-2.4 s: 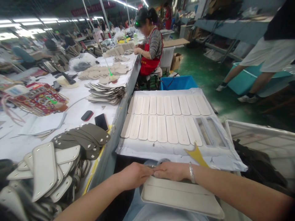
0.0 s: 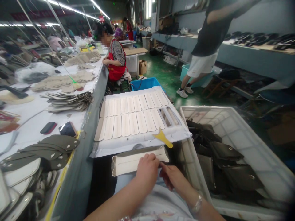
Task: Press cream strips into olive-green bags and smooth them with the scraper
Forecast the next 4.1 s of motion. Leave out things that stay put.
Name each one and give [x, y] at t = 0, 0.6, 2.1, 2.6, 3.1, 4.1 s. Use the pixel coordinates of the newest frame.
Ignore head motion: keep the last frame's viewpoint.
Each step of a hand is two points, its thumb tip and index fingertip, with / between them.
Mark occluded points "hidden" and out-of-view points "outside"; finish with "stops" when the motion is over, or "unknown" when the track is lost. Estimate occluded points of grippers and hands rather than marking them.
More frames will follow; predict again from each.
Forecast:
olive-green bag with cream strip: [140, 161] [138, 160] [133, 158] [139, 159] stops
yellow scraper: [163, 138] [163, 138] [163, 138] [163, 138] [161, 133] [172, 150]
left hand: [156, 165]/[158, 168] [136, 165]/[136, 169] [108, 170]/[109, 172] [130, 174]/[136, 150] [151, 169]/[150, 147] [159, 172]/[156, 146]

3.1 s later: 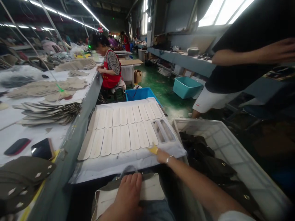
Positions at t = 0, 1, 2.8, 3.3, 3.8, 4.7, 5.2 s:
olive-green bag with cream strip: [129, 195] [128, 196] [125, 200] [130, 195] [128, 198] [132, 201] [134, 203]
yellow scraper: [154, 150] [166, 172] hidden hidden [164, 183] [166, 188] [169, 192]
left hand: [141, 209]/[141, 175] [151, 214]/[148, 174] [144, 199]/[147, 177] [148, 208]/[149, 176] [151, 159]/[161, 180] [161, 174]/[161, 183] [165, 184]/[162, 179]
right hand: [154, 153]/[154, 151] [163, 162]/[166, 172] unknown

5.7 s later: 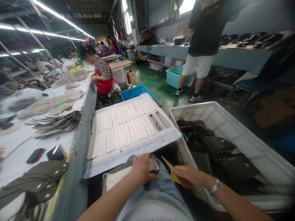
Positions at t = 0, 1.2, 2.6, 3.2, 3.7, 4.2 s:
olive-green bag with cream strip: [131, 174] [128, 175] [124, 174] stops
yellow scraper: [176, 176] [167, 171] [164, 177] [161, 168] [158, 176] hidden
left hand: [158, 177]/[150, 155] [147, 169]/[154, 153] [146, 167]/[153, 155] [147, 167]/[152, 153] [146, 166]/[150, 152] [147, 165]/[150, 151]
right hand: [174, 170]/[174, 177] [159, 169]/[164, 172] [155, 170]/[159, 175] [153, 163]/[157, 168] [155, 175]/[156, 177] unknown

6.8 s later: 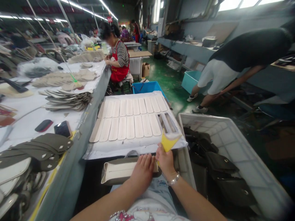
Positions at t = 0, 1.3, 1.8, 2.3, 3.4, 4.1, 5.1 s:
olive-green bag with cream strip: [130, 170] hidden hidden [129, 164] [124, 170] [124, 175] [134, 162]
yellow scraper: [166, 146] [114, 153] [111, 154] [115, 155] hidden [102, 203] [109, 184]
right hand: [161, 143]/[157, 145] [101, 153]/[110, 152] [96, 159]/[106, 156] [101, 159]/[110, 158] unknown

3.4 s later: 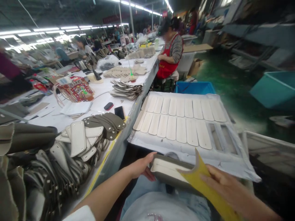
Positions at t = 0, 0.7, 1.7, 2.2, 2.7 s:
olive-green bag with cream strip: [177, 174] [182, 181] [189, 172] [188, 175] [190, 178]
yellow scraper: hidden [156, 195] [161, 180] [160, 185] [164, 188]
left hand: [151, 154]/[156, 153] [143, 155]/[157, 155] [156, 150]/[162, 152] [161, 156]/[160, 150] [167, 158]/[163, 160]

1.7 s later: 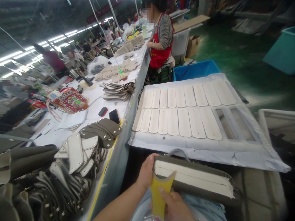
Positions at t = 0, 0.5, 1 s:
olive-green bag with cream strip: [193, 179] [193, 182] [195, 185]
yellow scraper: [160, 193] [160, 199] [163, 203]
left hand: [152, 156]/[159, 157] [158, 162]/[158, 154] [165, 164]/[162, 165]
right hand: [159, 187]/[155, 202] [159, 189]/[156, 196] [160, 192]/[159, 199]

